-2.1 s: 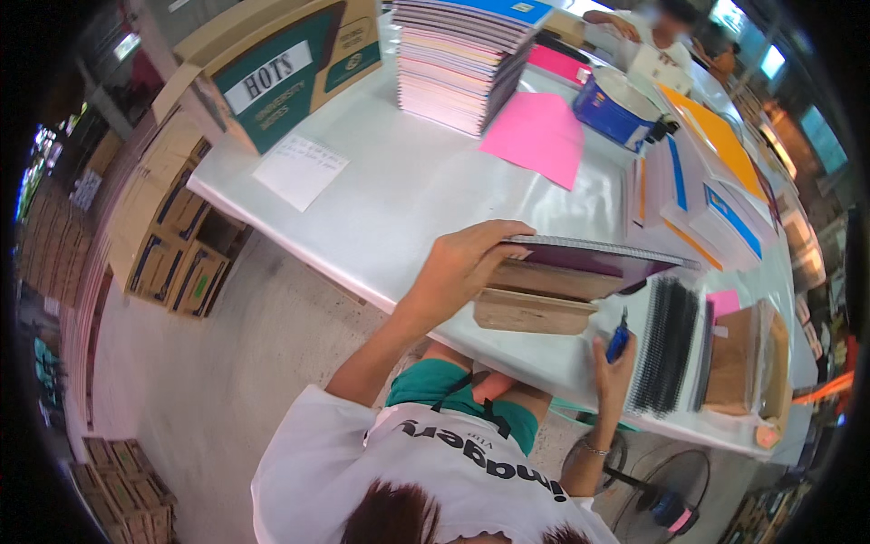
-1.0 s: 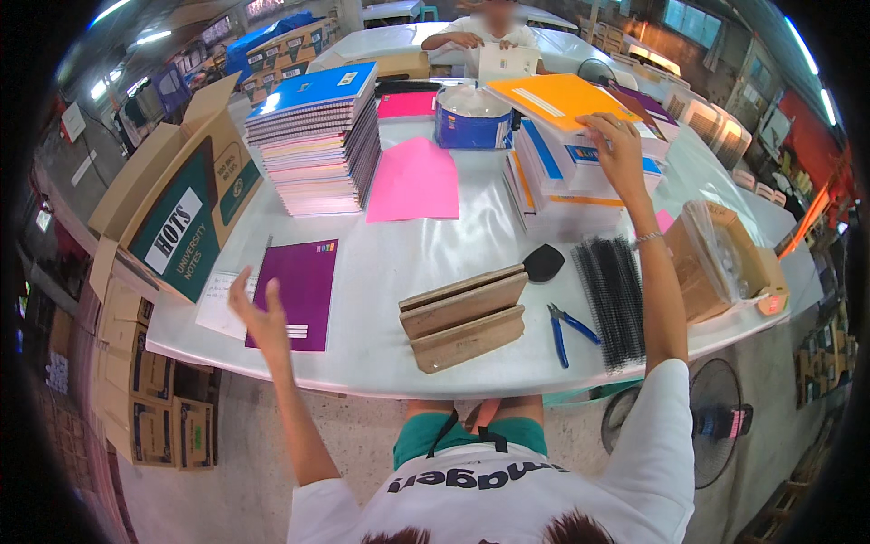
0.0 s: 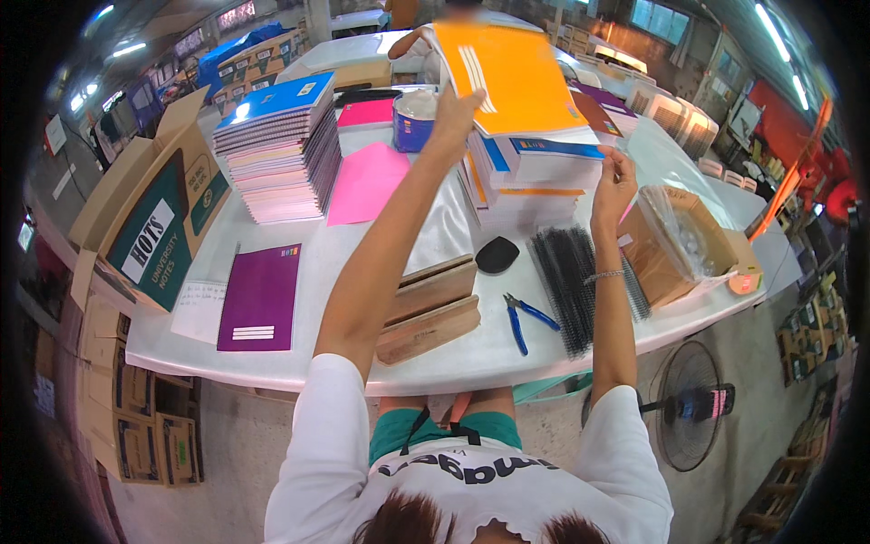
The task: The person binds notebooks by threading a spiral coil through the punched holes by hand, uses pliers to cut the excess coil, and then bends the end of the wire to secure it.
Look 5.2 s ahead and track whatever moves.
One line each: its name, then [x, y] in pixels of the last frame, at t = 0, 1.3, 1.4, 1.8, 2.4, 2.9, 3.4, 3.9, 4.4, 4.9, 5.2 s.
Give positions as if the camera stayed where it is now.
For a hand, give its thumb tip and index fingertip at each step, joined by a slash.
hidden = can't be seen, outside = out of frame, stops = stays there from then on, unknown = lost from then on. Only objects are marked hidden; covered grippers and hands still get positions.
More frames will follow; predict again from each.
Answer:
orange notebook: [506, 79] [504, 211] [505, 211] [467, 221] [426, 270] [395, 275] [393, 265] [389, 271] [393, 269] [391, 293] [392, 300]
black spiral coil: hidden hidden hidden hidden hidden hidden [609, 262] [583, 244] [543, 252] [515, 288] [512, 305]
wooden slotted stand: [428, 310] [428, 310] [428, 310] [428, 310] [425, 319] [398, 321] [379, 309] stops
left hand: [485, 90]/[476, 78] [446, 218]/[450, 192] [451, 216]/[455, 190] [400, 245]/[393, 213] [386, 313]/[351, 285] [359, 302]/[334, 276] [314, 271]/[289, 251] [497, 265]/[474, 235] [492, 259]/[477, 243] [477, 312]/[477, 292] [468, 325]/[473, 311]
right hand: [605, 156]/[601, 148] [524, 231]/[531, 212] [524, 232]/[531, 213] [510, 244]/[515, 227] [498, 288]/[489, 240] [542, 263]/[545, 230] [598, 254]/[601, 251] [579, 230]/[574, 224] [520, 252]/[510, 237] [513, 298]/[507, 285] [512, 312]/[504, 301]

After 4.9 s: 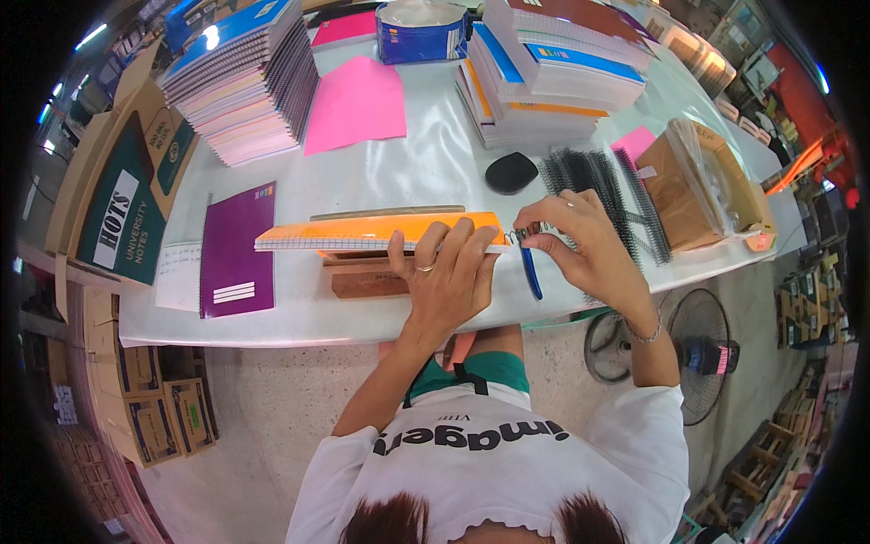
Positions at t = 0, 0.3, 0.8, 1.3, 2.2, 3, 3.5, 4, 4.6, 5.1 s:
orange notebook: [381, 234] [382, 242] [373, 212] [376, 202] [379, 206] [362, 209] stops
black rubber pad: [511, 173] [511, 173] [511, 173] [511, 173] hidden [502, 170] [489, 183] [530, 184] [502, 181] [515, 212]
black spiral coil: [537, 230] [532, 250] [543, 213] [541, 181] [533, 179] [545, 239] [556, 233] [556, 222] [556, 212] [556, 224]
left hand: [487, 253]/[488, 231] [476, 267]/[483, 253] [494, 215]/[494, 184] [498, 188]/[492, 157] [492, 193]/[494, 144] [477, 229]/[495, 193] [486, 218]/[454, 192] [490, 210]/[457, 180] [486, 212]/[454, 165] [474, 209]/[443, 163]
right hand: [534, 242]/[527, 225] [533, 258]/[524, 246] [528, 223]/[527, 206] [522, 182]/[523, 182] [507, 176]/[508, 169] [504, 188]/[493, 154] [512, 225]/[499, 193] [569, 184]/[508, 175] [506, 200]/[494, 186] [514, 192]/[496, 205]

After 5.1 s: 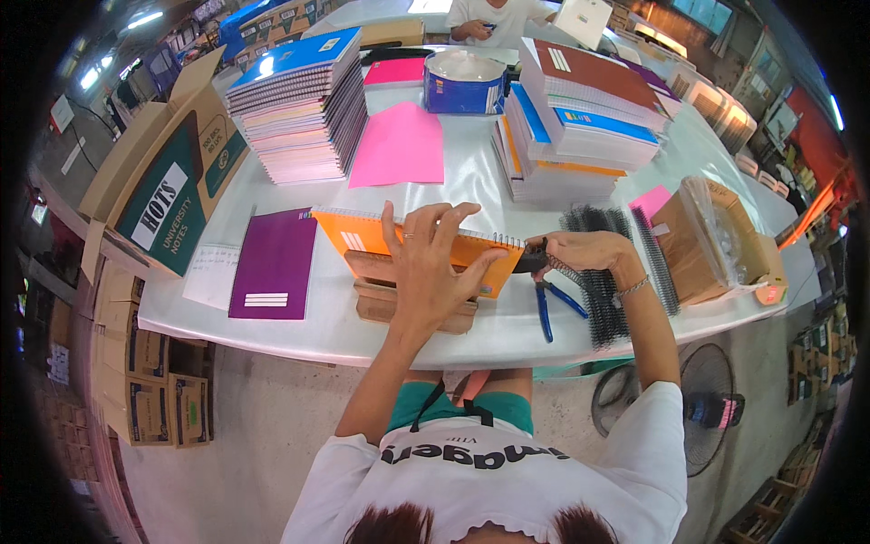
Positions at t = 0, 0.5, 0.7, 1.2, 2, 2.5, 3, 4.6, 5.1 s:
orange notebook: [394, 241] [386, 242] [384, 242] [384, 245] [393, 247] [378, 247] [390, 244] [435, 248] [432, 244]
black rubber pad: [531, 258] [499, 217] [532, 215] [501, 233] [517, 237] [513, 222] [512, 218] [485, 156] [471, 200]
black spiral coil: [568, 272] [555, 256] [563, 262] [550, 258] [554, 271] [545, 257] [549, 248] [527, 231] [506, 219]
left hand: [497, 253]/[474, 210] [493, 252]/[466, 204] [495, 256]/[463, 197] [498, 258]/[460, 197] [501, 260]/[470, 198] [487, 254]/[458, 194] [485, 244]/[458, 186] [429, 228]/[391, 207] [416, 224]/[373, 198]
right hand: [533, 241]/[516, 253] [554, 211]/[534, 209] [568, 170]/[557, 178] [532, 241]/[538, 221] [538, 241]/[538, 237] [522, 233]/[510, 222] [514, 225]/[501, 219] [493, 136]/[476, 171] [456, 196]/[475, 197]

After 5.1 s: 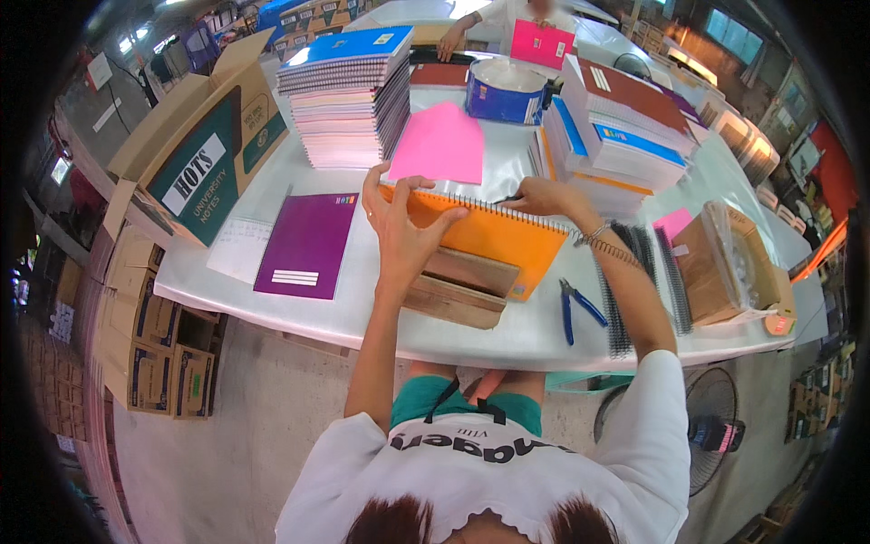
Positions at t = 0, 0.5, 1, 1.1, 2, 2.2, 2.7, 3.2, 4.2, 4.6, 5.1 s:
blue-handled pliers: [572, 305] [572, 305] [572, 305] [572, 305] [572, 305] [572, 305] [572, 305] [572, 305] [395, 278] [398, 301] [573, 288]
black rubber pad: [513, 201] [468, 194] [483, 167] [487, 162] [454, 168] [447, 170] [454, 185] [492, 207] stops
black spiral coil: [544, 223] [519, 223] [513, 210] [503, 212] [496, 214] [501, 212] [492, 216] [486, 200] [483, 221] stops
left hand: [463, 215]/[425, 186] [450, 211]/[409, 173] [422, 199]/[394, 167] [413, 201]/[390, 172] [398, 196]/[386, 167] [398, 198]/[381, 165] [402, 195]/[383, 162] [402, 201]/[391, 181] [404, 240]/[409, 221] [400, 246]/[413, 226] [404, 246]/[405, 227]
right hand: [500, 196]/[516, 199] [491, 186]/[483, 187] [487, 174]/[474, 183] [482, 152]/[460, 175] [452, 183]/[462, 181] [444, 158]/[416, 167] [437, 168]/[433, 186] [500, 197]/[509, 169] [398, 301]/[411, 254] [400, 296]/[404, 263] [566, 290]/[581, 273]

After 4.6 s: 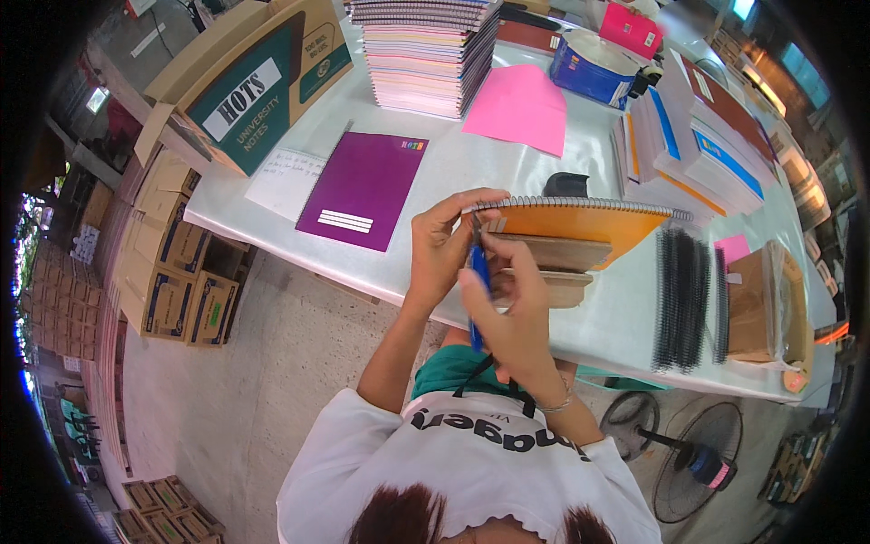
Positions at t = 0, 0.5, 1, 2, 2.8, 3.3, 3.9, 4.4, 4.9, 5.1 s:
orange notebook: [571, 224] [555, 223] [363, 121] [361, 180] [334, 176] stops
blue-handled pliers: [477, 279] [636, 291] [619, 300] [624, 295] stops
black spiral coil: [578, 203] [577, 202] [403, 85] [407, 205] [365, 196] stops
left hand: [476, 212]/[495, 192] [481, 213]/[483, 192] [311, 11]/outside [405, 214]/[401, 182] [359, 214]/[354, 185] [435, 207]/[418, 175] [484, 233]/[478, 203] [454, 200]/[479, 192] [413, 177]/[466, 172] [432, 166]/[487, 166]
right hand: [474, 271]/[482, 233] [626, 290]/[642, 276] [621, 291]/[627, 283] [801, 180]/[798, 182] [768, 153]/[759, 163] [762, 141]/[772, 144] [717, 117]/[719, 109] [716, 117]/[715, 110] [719, 114]/[720, 106] [713, 125]/[715, 112]

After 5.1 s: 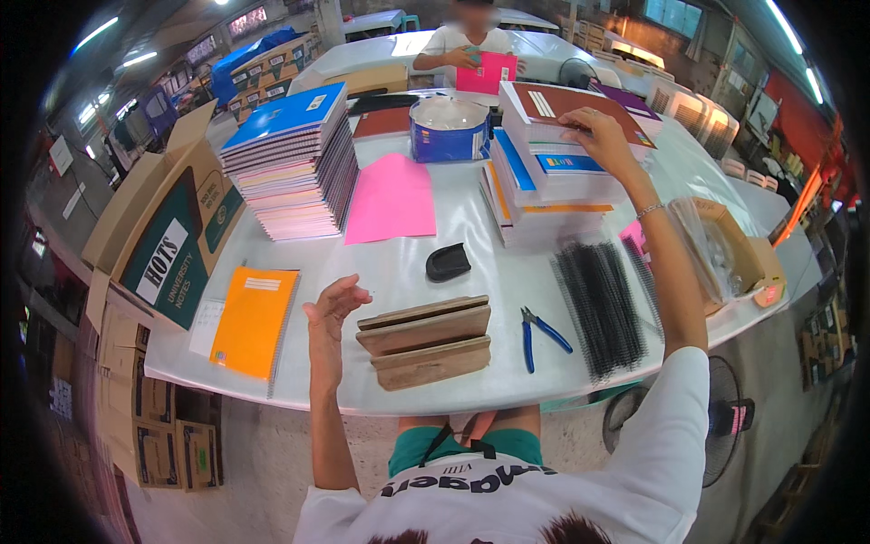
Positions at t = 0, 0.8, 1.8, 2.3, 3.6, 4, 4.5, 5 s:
brown notebook: [574, 112] [577, 111] [574, 113] [589, 59] [539, 238] [500, 260] [418, 300] [412, 299]
left hand: [303, 303]/[357, 280] [304, 309]/[359, 292] [294, 320]/[344, 306] [344, 259]/[405, 250] [471, 284]/[472, 260] [422, 296]/[419, 269] [380, 333]/[347, 302] [299, 276]/[310, 254]
right hand: [566, 134]/[564, 120] [568, 129]/[566, 116] [569, 128]/[546, 94] [617, 62]/[613, 44] [559, 283]/[564, 256] [536, 293]/[537, 278] [568, 306]/[560, 276] [621, 287]/[621, 276]

